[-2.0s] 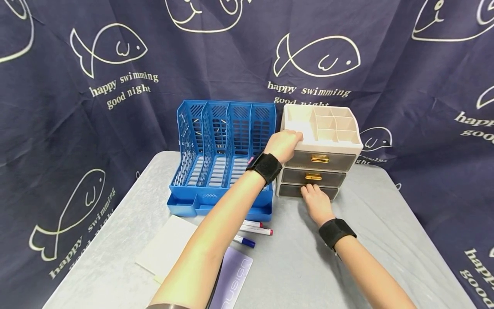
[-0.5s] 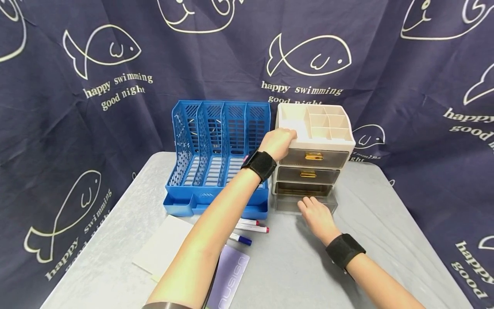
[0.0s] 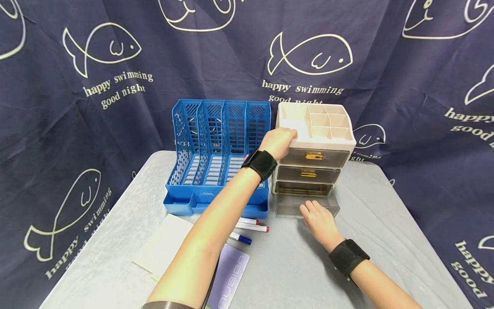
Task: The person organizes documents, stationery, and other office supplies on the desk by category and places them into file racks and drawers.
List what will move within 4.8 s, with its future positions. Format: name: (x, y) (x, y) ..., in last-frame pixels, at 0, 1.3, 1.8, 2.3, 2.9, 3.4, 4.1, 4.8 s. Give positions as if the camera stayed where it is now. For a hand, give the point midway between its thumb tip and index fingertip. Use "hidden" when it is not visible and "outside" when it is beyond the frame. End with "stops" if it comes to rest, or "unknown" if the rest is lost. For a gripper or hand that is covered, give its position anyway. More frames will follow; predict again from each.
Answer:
white marker with red cap: (249, 227) (249, 227) (249, 227) (248, 226) (247, 225) (248, 224) (255, 214) (286, 201)
right hand: (306, 215) (283, 220) (265, 225) (259, 231) (257, 232) (261, 229) (270, 218) (303, 204)

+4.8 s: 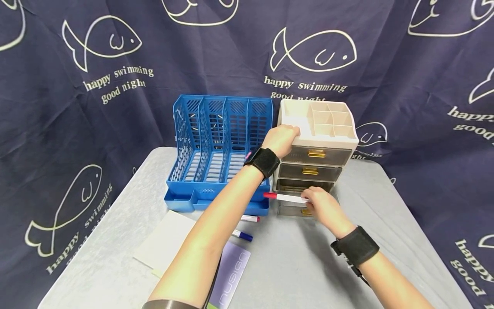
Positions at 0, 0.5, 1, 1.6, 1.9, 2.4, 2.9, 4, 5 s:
white marker with red cap: (288, 198) (307, 197) (309, 196) (308, 194) (305, 196) (302, 202) (301, 203) (301, 205) hidden
right hand: (305, 202) (325, 203) (327, 202) (324, 200) (322, 202) (316, 205) (317, 205) (313, 204) (276, 212)

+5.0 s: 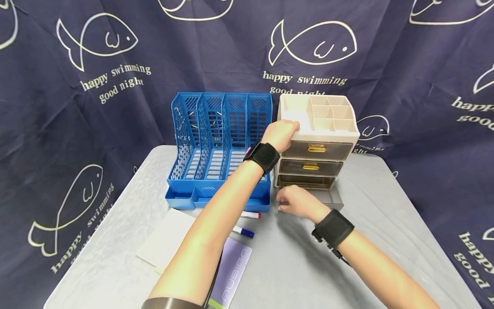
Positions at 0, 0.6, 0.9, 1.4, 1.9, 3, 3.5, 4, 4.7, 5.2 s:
white marker with blue cap: (236, 229) (236, 229) (236, 228) hidden hidden (268, 198) (290, 191) (305, 190) (303, 195) (304, 197)
right hand: (277, 209) (246, 226) (234, 226) unknown

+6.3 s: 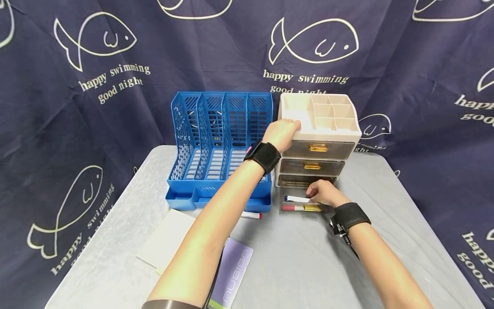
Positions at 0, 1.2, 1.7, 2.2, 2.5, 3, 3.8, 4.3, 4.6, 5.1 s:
white marker with red cap: (245, 215) (245, 215) (247, 214) (246, 214) (246, 214) (244, 216) (246, 214) (253, 206) (265, 199) (286, 190)
right hand: (308, 199) (264, 213) (252, 219) (253, 221) (253, 219) (250, 216) (254, 216) (266, 209) (279, 203) (302, 195)

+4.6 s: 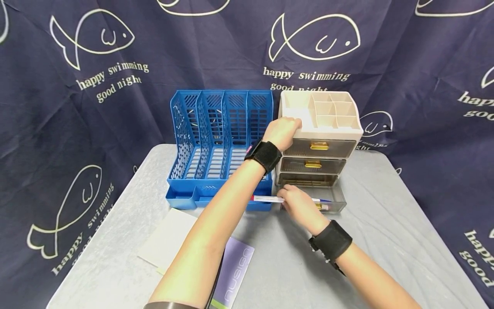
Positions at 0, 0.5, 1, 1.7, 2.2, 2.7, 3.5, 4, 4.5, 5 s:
white marker with red cap: (266, 198) (286, 189) (304, 186) (305, 189) (306, 192) (306, 193) (306, 189) stops
right hand: (280, 202) (303, 194) (322, 192) (321, 193) (319, 194) (316, 196) (311, 195) (307, 207) (309, 206) (311, 195)

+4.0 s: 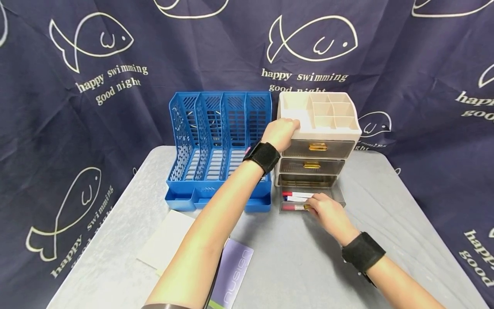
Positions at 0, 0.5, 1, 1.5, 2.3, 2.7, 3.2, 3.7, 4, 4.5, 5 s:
translucent gray drawer with gold handle: (311, 198) (311, 198) (310, 192) (308, 185) (305, 180) stops
left hand: (291, 131) (292, 131) (293, 131) (293, 131) (293, 130) (293, 132) (293, 130) (266, 132) (241, 144) (197, 176) (175, 205)
right hand: (306, 208) (308, 207) (310, 195) (308, 187) (306, 180) (302, 182) (282, 193) (272, 212) (268, 217) (262, 231) (252, 243)

